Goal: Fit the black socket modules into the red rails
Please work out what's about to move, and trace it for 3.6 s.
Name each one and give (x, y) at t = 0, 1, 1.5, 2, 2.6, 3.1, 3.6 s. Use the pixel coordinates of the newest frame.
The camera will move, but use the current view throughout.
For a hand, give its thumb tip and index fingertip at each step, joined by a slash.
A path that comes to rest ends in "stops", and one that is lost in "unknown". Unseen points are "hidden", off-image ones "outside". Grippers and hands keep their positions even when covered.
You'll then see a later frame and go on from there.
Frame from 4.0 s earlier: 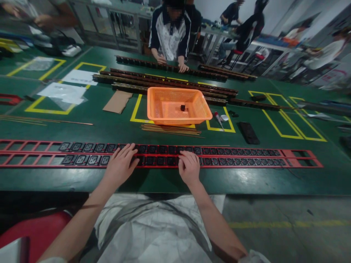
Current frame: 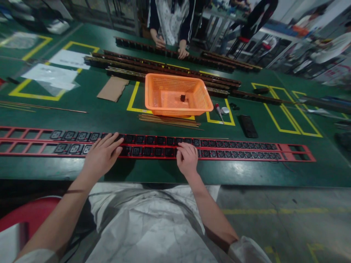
left hand: (120, 147)/(123, 139) (106, 146)/(112, 136) (107, 145)/(112, 136) (105, 145)/(110, 135) (105, 142)/(110, 135) (105, 146)/(110, 135) (105, 146)/(111, 136)

